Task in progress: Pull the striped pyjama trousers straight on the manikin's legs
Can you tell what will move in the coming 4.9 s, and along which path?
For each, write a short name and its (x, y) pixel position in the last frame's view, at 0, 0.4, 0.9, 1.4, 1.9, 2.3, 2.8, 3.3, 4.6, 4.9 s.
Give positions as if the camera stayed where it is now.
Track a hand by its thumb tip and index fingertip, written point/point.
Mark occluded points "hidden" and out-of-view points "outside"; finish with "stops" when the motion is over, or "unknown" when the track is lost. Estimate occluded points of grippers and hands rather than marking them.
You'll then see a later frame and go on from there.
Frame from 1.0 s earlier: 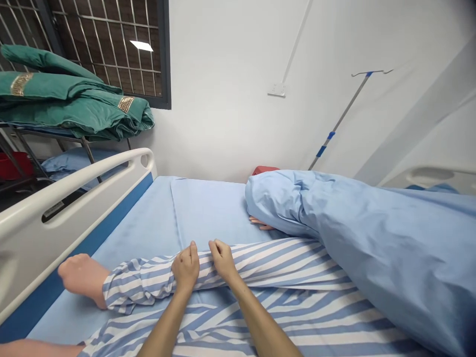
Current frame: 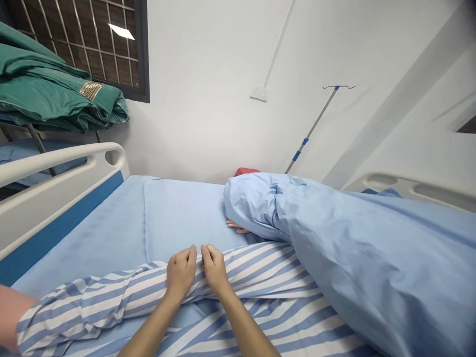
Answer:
blue and white striped pyjama trousers: (249, 302) (229, 307) (229, 307) (231, 312) (244, 307) (213, 304) (212, 319) (171, 349) (223, 317) (217, 314)
left hand: (193, 249)/(194, 266) (201, 252)/(202, 266) (216, 248)/(218, 263) (229, 245)/(232, 257) (239, 241)/(244, 251) (249, 239)/(254, 247) (228, 260)/(229, 277) (75, 313)/(70, 344) (166, 258)/(159, 274) (182, 253)/(176, 268)
right hand: (201, 246)/(205, 261) (215, 243)/(219, 258) (227, 238)/(228, 253) (239, 237)/(239, 249) (243, 235)/(247, 248) (256, 231)/(257, 243) (266, 234)/(266, 244) (235, 235)/(234, 255) (176, 251)/(181, 267) (198, 244)/(205, 259)

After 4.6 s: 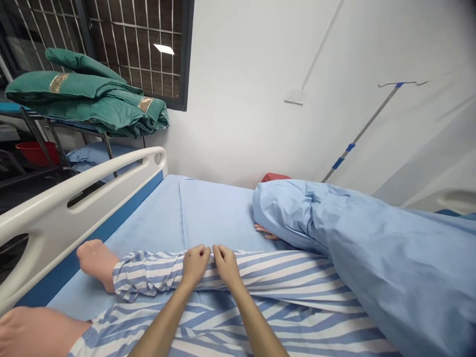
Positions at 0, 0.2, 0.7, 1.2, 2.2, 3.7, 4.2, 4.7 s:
blue and white striped pyjama trousers: (260, 302) (256, 298) (269, 297) (271, 304) (225, 308) (239, 308) (262, 307) (268, 312)
left hand: (208, 245)/(203, 256) (222, 243)/(217, 254) (256, 246)/(255, 254) (277, 251)/(277, 258) (156, 252)/(154, 259) (211, 243)/(210, 255) (245, 247)/(245, 257) (271, 251)/(270, 260)
right hand: (218, 240)/(221, 254) (236, 237)/(242, 252) (271, 241)/(273, 254) (298, 241)/(294, 254) unknown

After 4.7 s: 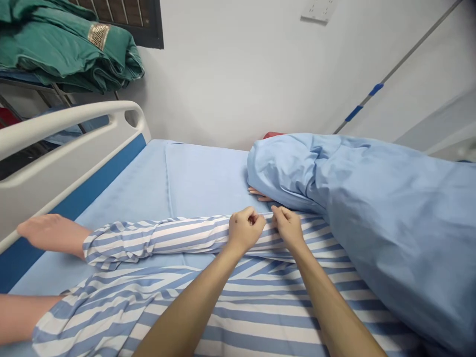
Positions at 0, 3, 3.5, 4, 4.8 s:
blue and white striped pyjama trousers: (249, 278) outside outside outside outside

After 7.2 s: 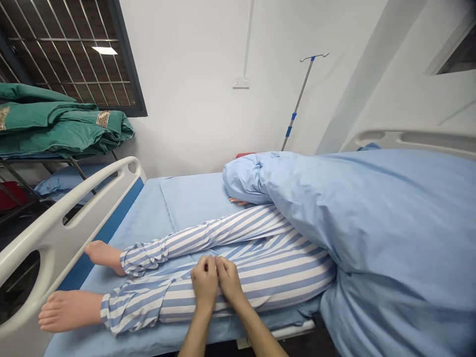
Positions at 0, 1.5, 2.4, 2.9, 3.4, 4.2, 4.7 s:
blue and white striped pyjama trousers: (227, 256) (230, 258) (227, 259) (239, 258) (220, 263) (212, 268) (217, 266)
left hand: (209, 259)/(210, 274) (269, 260)/(272, 275) (289, 266)/(292, 276) (208, 263)/(206, 277) (137, 282)/(139, 288) (137, 279)/(142, 285) (154, 275)/(156, 288)
right hand: (218, 257)/(219, 273) (281, 256)/(282, 269) (304, 246)/(304, 260) (300, 250)/(302, 261) (218, 262)/(225, 272) (135, 277)/(138, 292) (158, 269)/(163, 283)

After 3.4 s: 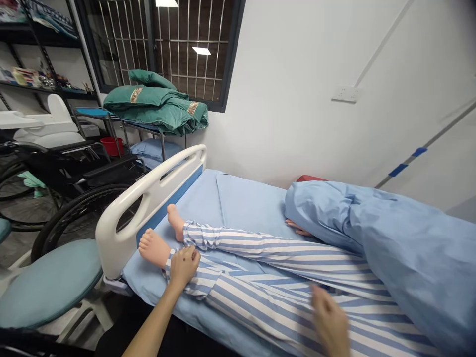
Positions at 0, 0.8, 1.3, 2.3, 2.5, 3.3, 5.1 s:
blue and white striped pyjama trousers: (275, 281) (266, 280) (273, 282) (292, 283) stops
left hand: (194, 252)/(194, 258) (197, 250)/(197, 257) (212, 255)/(211, 267) (249, 273)/(246, 286) (260, 277)/(255, 289) (314, 300)/(308, 311) (203, 255)/(197, 268)
right hand: (287, 282)/(289, 296) (202, 249)/(200, 262) (222, 252)/(221, 268) (266, 276)/(267, 294) (275, 281)/(275, 298) (340, 311)/(337, 330) unknown

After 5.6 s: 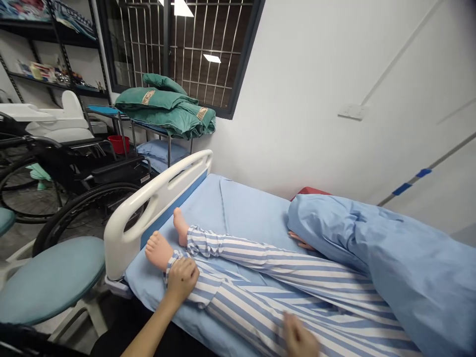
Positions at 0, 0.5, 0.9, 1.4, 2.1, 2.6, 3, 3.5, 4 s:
blue and white striped pyjama trousers: (279, 295) (276, 289) (279, 292) (285, 296) (297, 303) (295, 297) (298, 299) (303, 297) (303, 300)
left hand: (193, 266)/(193, 274) (194, 257)/(195, 263) (206, 261)/(205, 268) (218, 264)/(218, 274) (235, 268)/(233, 281) (265, 283)/(257, 294) (288, 307)/(283, 321) (319, 327)/(313, 339) (343, 337)/(343, 347)
right hand: (266, 312)/(268, 327) (198, 264)/(196, 277) (217, 265)/(213, 278) (229, 263)/(226, 278) (250, 272)/(248, 289) (287, 292)/(288, 312) (322, 313)/(322, 334) (343, 329)/(343, 351) (387, 350)/outside

